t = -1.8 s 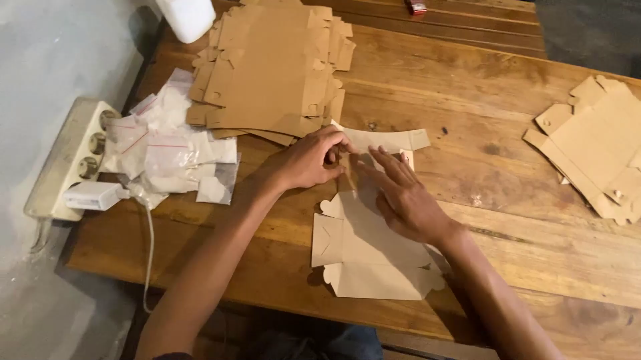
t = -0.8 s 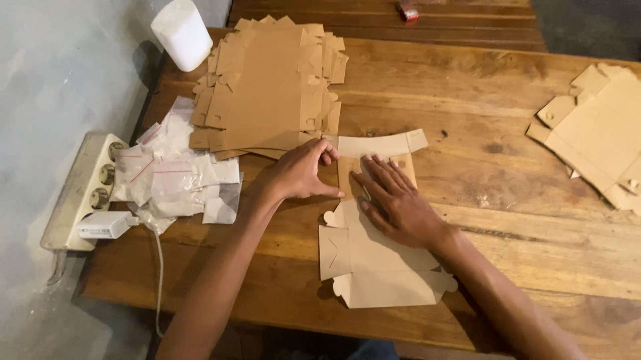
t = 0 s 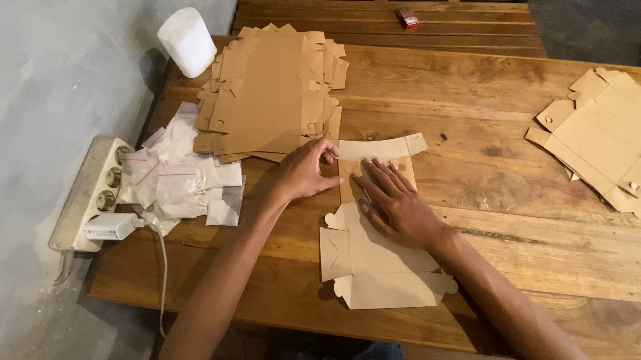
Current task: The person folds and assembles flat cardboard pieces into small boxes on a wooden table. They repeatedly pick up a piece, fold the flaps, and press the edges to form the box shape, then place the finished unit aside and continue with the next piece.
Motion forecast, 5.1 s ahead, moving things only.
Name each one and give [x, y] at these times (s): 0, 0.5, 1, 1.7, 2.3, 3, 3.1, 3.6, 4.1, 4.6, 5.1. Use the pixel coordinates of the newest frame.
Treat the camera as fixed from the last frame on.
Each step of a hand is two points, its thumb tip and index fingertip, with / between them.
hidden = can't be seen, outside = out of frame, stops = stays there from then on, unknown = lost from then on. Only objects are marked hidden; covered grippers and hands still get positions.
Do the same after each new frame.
left hand: [342, 182]/[334, 157] [340, 203]/[336, 157] [341, 166]/[333, 153] [342, 198]/[335, 159] [340, 165]/[334, 151] [342, 194]/[335, 145] [340, 198]/[336, 146] [342, 188]/[334, 147] [338, 162]/[334, 147] [339, 192]/[334, 150] [343, 187]/[334, 149]

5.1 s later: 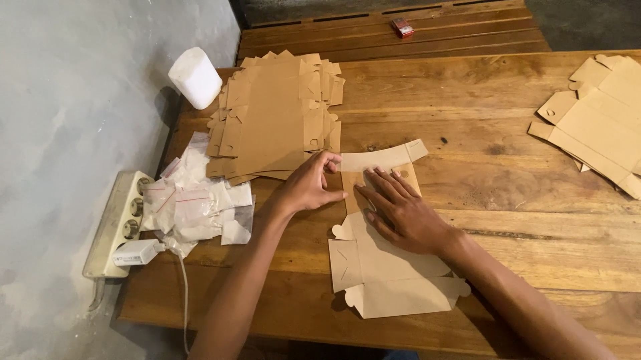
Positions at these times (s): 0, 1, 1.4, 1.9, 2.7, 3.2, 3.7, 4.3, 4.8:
flat cardboard box blank: [389, 233] [388, 233] [389, 233] [389, 233] [389, 234] [389, 231] [372, 245] stops
left hand: [348, 198]/[336, 163] [346, 203]/[338, 164] [344, 194]/[337, 164] [342, 175]/[338, 164] [347, 201]/[339, 165] [356, 214]/[345, 165] [389, 231]/[395, 208] [390, 226]/[395, 207] [390, 225]/[393, 206]
right hand: [368, 218]/[358, 192] [366, 217]/[357, 189] [366, 217]/[357, 189] [367, 219]/[357, 191] [372, 210]/[367, 181] [404, 186]/[400, 159] [413, 228]/[402, 180] [410, 192]/[408, 156] [406, 233]/[401, 162]

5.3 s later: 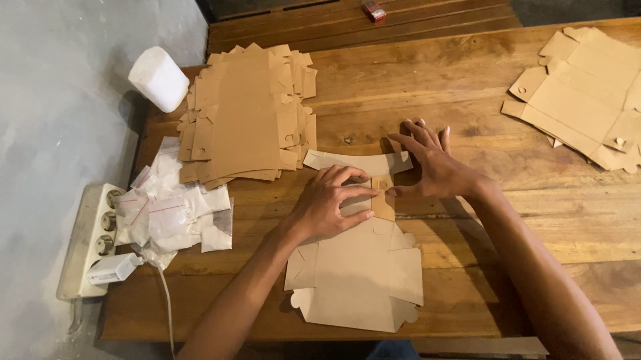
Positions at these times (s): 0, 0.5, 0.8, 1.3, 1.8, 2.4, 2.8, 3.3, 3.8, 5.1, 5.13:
flat cardboard box blank: [355, 240] [355, 239] [355, 240] [354, 241] [354, 240] [355, 239] [354, 240] [354, 240] [360, 240] [359, 168] [359, 168]
left hand: [370, 216]/[373, 196] [371, 216]/[376, 193] [370, 215]/[379, 192] [371, 215]/[379, 193] [371, 215]/[379, 191] [372, 216]/[377, 192] [370, 216]/[376, 192] [357, 201]/[369, 175] [313, 199]/[327, 176] [305, 179]/[301, 170] [306, 177]/[302, 167]
right hand: [391, 197]/[388, 136] [391, 178]/[388, 134] [390, 186]/[388, 137] [387, 181]/[385, 139] [385, 221]/[378, 152] [387, 191]/[387, 138] [389, 180]/[385, 142] [389, 224]/[374, 159] [398, 195]/[383, 179] [415, 139]/[417, 153] [417, 148]/[424, 163]

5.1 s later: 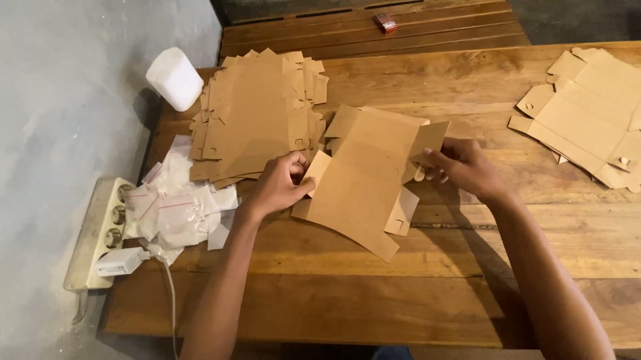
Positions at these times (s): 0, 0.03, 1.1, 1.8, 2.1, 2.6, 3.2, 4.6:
flat cardboard box blank: [367, 175] [367, 175] [422, 247] [390, 254] [371, 250] [343, 257] stops
left hand: [313, 183]/[309, 174] [314, 181]/[311, 170] [356, 206]/[355, 195] [367, 236]/[373, 193] [388, 230]/[378, 177] [383, 232]/[389, 216] [381, 233]/[387, 211] [381, 234]/[383, 218]
right hand: [423, 149]/[423, 162] [424, 158]/[431, 173] [432, 206]/[441, 188] [411, 190]/[403, 187] [395, 206]/[383, 200] [407, 204]/[398, 164] [388, 237]/[389, 155] [381, 254]/[379, 162]

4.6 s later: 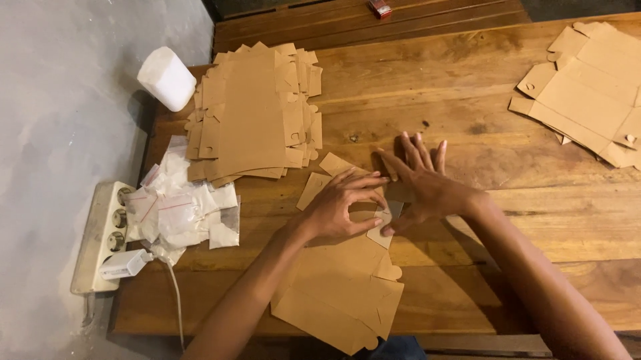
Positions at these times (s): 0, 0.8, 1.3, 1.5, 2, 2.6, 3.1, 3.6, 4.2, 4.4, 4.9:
flat cardboard box blank: [343, 252] [344, 253] [344, 253] [343, 254] [344, 252] [343, 255] [342, 252] [343, 252] [341, 251] [342, 250] [390, 239]
left hand: [381, 226]/[383, 209] [380, 226]/[384, 213] [379, 226]/[383, 214] [377, 226]/[379, 213] [381, 227]/[385, 215] [377, 227]/[380, 213] [379, 226]/[381, 213] [379, 225]/[384, 213] [312, 178]/[315, 167] [311, 188]/[312, 171] [339, 190]/[338, 178]
right hand: [382, 246]/[377, 153] [397, 213]/[403, 130] [380, 249]/[374, 156] [373, 262]/[363, 163] [396, 221]/[394, 140] [392, 241]/[376, 158] [387, 240]/[373, 156] [401, 211]/[394, 137] [384, 247]/[359, 168] [371, 249]/[341, 192] [372, 192]/[357, 183]

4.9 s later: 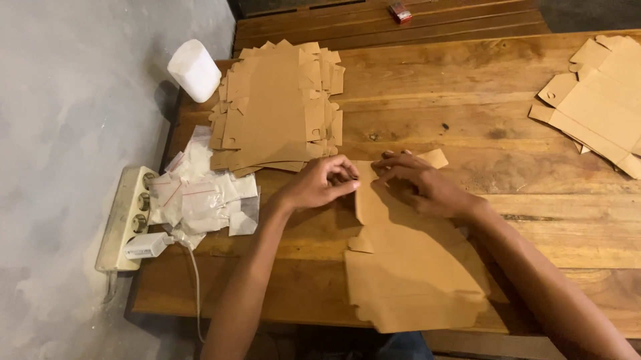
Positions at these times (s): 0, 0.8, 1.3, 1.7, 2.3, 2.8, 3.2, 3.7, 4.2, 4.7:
left hand: [358, 187]/[357, 176] [363, 186]/[358, 175] [365, 218]/[360, 172] [363, 210]/[357, 163] [362, 191]/[358, 167] [368, 227]/[363, 167] [364, 213]/[361, 166] [360, 185]/[359, 167] [366, 218]/[360, 164] [369, 230]/[365, 161]
right hand: [390, 191]/[375, 182] [374, 210]/[368, 186] [379, 215]/[377, 179] stops

